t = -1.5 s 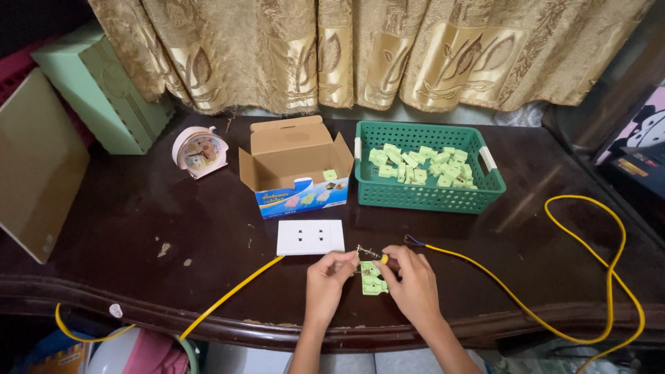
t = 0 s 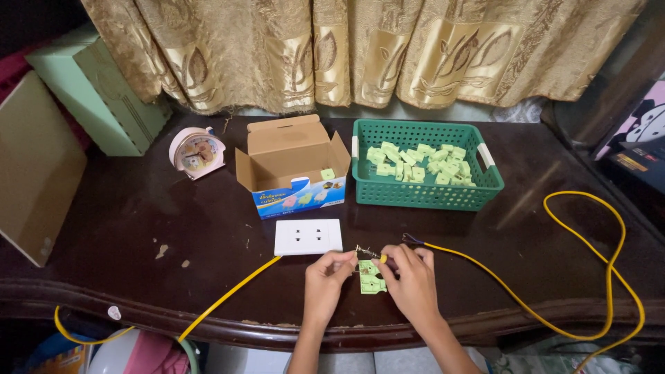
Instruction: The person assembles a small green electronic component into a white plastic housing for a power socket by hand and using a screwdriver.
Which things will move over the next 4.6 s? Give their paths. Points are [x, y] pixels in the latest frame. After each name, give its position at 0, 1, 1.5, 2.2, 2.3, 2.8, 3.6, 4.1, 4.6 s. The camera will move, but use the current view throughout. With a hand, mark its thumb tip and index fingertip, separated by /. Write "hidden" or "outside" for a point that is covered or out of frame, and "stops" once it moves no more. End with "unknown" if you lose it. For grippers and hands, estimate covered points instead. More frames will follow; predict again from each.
small metal plug prong: [359, 270] [359, 270] [359, 270] [359, 270] [359, 270] [360, 269] [356, 247] stops

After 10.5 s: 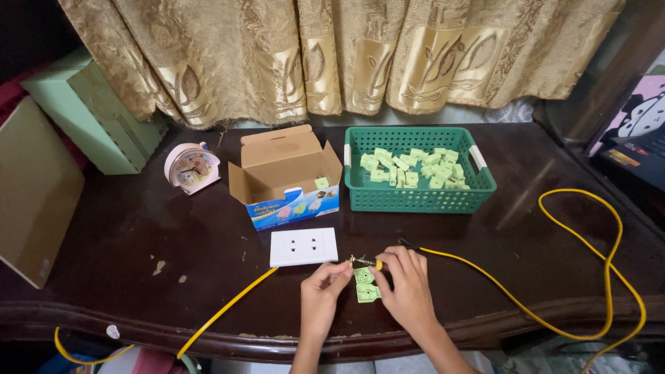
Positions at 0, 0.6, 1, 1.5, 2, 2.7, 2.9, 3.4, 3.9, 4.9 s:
small screwdriver with red and yellow handle: [378, 265] [379, 266] [378, 264] [378, 265] [379, 267] [378, 265] [380, 265] [379, 265] [384, 264] [434, 238]
right hand: [371, 269]/[377, 261] [369, 272]/[379, 261] [373, 270]/[377, 259] [373, 269]/[378, 260] [371, 270]/[380, 266] [374, 272]/[377, 260] [375, 271]/[379, 261] [371, 270]/[377, 262] [375, 271]/[388, 266] [440, 255]/[440, 250]

